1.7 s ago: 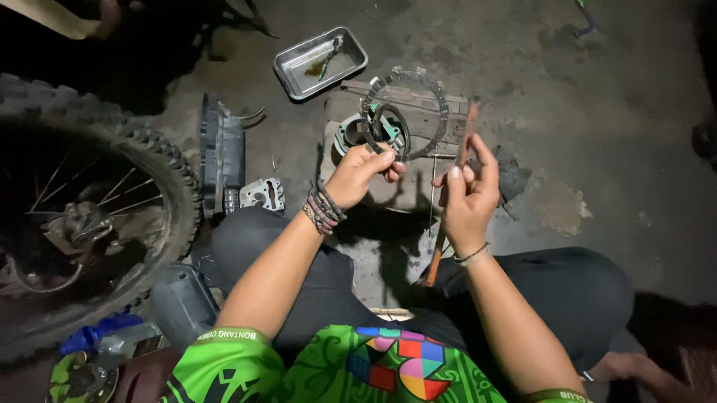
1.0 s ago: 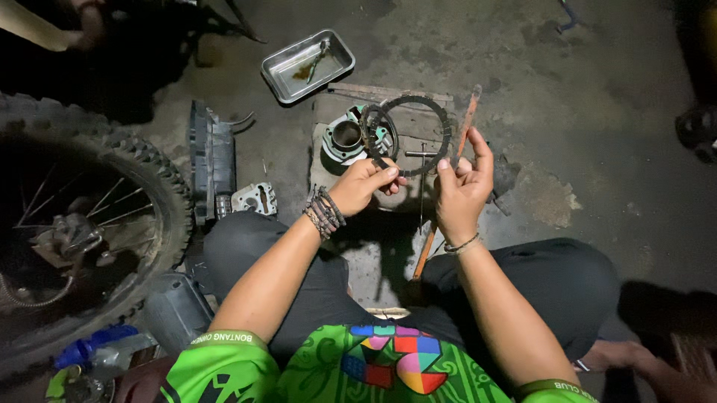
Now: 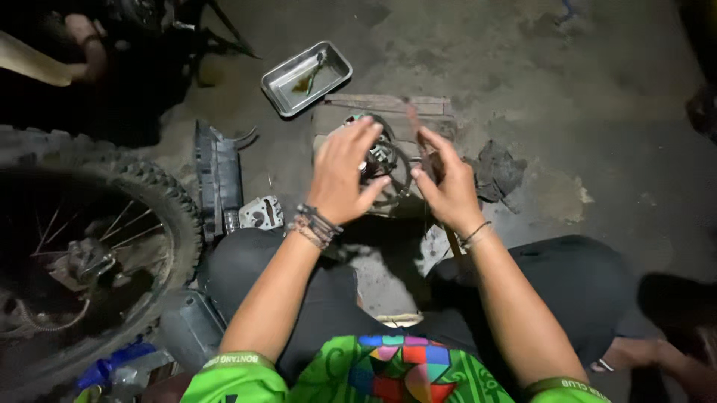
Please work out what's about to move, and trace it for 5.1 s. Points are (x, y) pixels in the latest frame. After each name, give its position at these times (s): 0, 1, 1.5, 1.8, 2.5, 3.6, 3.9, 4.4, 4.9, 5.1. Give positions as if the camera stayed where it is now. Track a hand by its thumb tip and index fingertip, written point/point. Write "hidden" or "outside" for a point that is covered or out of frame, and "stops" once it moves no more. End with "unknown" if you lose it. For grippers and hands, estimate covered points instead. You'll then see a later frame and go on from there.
dark toothed clutch plate ring: (387, 166) (392, 183) (388, 190) (370, 178) stops
orange hacksaw blade: (435, 179) (445, 188) (444, 179) (415, 192) (391, 197) stops
left hand: (391, 177)/(379, 126) (361, 160)/(364, 162) (371, 165)/(378, 167) (347, 151)/(357, 153) stops
right hand: (416, 173)/(422, 130) (433, 161)/(448, 129) (432, 168)/(436, 128) (407, 202)/(395, 162) (395, 210)/(373, 175) stops

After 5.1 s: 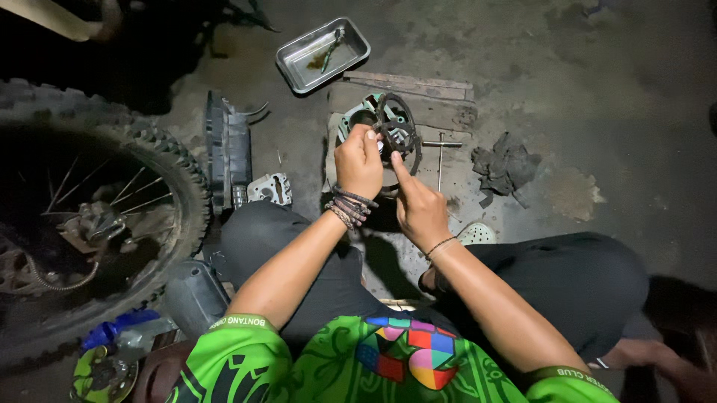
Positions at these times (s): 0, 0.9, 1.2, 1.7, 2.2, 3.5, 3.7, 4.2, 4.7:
orange hacksaw blade: (406, 178) (430, 168) (415, 175) (405, 178) (408, 176) (397, 185) stops
left hand: (366, 133)/(376, 136) (363, 130)/(375, 135) (359, 130)/(372, 133) (366, 131)/(376, 135) (361, 129)/(372, 132) (371, 141)/(377, 145) (371, 143)/(376, 148) (374, 145)/(380, 149) (369, 142)/(375, 152)
right hand: (405, 190)/(391, 158) (425, 174)/(428, 134) (413, 191)/(403, 153) (406, 197)/(390, 158) (407, 196)/(397, 156) (401, 204)/(388, 163) stops

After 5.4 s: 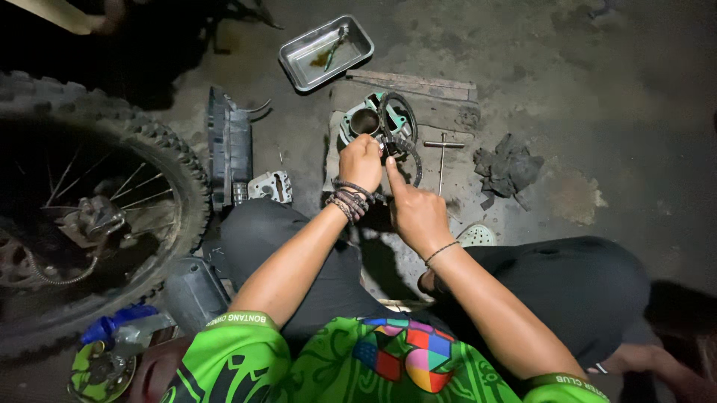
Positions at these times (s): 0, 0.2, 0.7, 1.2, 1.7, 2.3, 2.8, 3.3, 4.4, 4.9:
orange hacksaw blade: (399, 185) (403, 184) (403, 185) (403, 185) (403, 184) (403, 184) (413, 177) (405, 182) stops
right hand: (400, 202)/(389, 161) (402, 203)/(392, 160) (401, 207)/(392, 162) (402, 204)/(392, 162) (403, 204)/(392, 161) (405, 201)/(392, 161) (410, 199)/(401, 153) (402, 203)/(392, 160) stops

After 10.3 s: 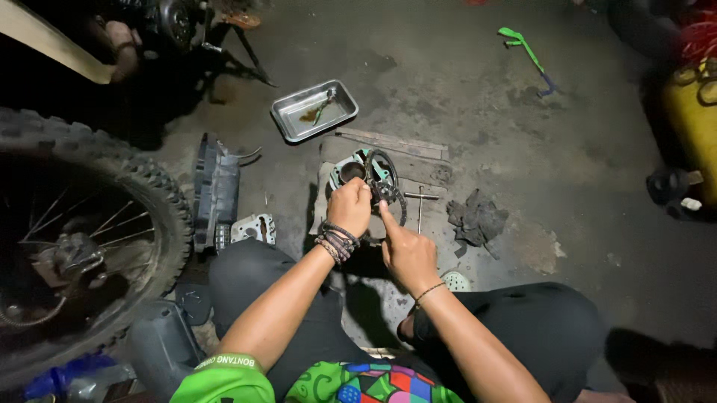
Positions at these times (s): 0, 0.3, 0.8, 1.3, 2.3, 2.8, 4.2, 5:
dark toothed clutch plate ring: (373, 212) (375, 210) (373, 211) (371, 211) (372, 209) (367, 208) (362, 217) (360, 220)
orange hacksaw blade: (393, 226) (392, 226) (392, 225) (394, 227) (392, 225) (386, 223) (395, 234) (382, 237)
left hand: (361, 185)/(369, 197) (362, 186)/(367, 196) (361, 184)/(367, 196) (359, 184)/(363, 196) (361, 184)/(366, 194) (354, 182)/(359, 193) (342, 198)/(352, 203) (347, 200)/(355, 207)
right hand: (390, 243)/(381, 205) (389, 245)/(380, 205) (389, 242)/(379, 203) (393, 244)/(382, 206) (390, 241)/(380, 203) (386, 238)/(373, 201) (394, 251)/(379, 218) (380, 254)/(367, 218)

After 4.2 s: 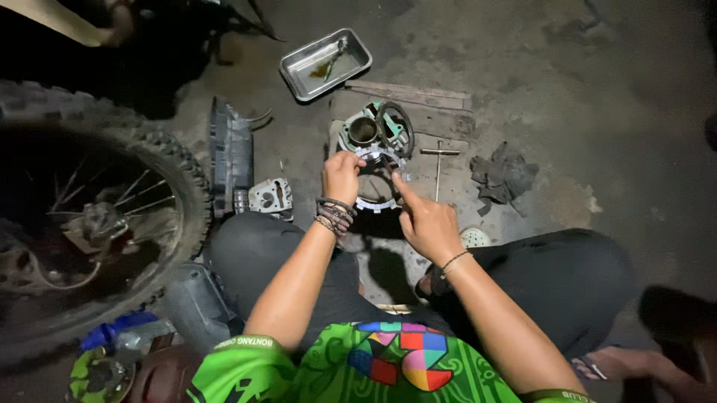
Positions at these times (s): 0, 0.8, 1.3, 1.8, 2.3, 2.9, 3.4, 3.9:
orange hacksaw blade: (409, 196) (395, 199) (394, 197) (405, 190) (396, 196) stops
right hand: (409, 214)/(392, 179) (393, 218)/(379, 179) (393, 216)/(379, 179) (402, 211)/(390, 170) (396, 214)/(381, 176) stops

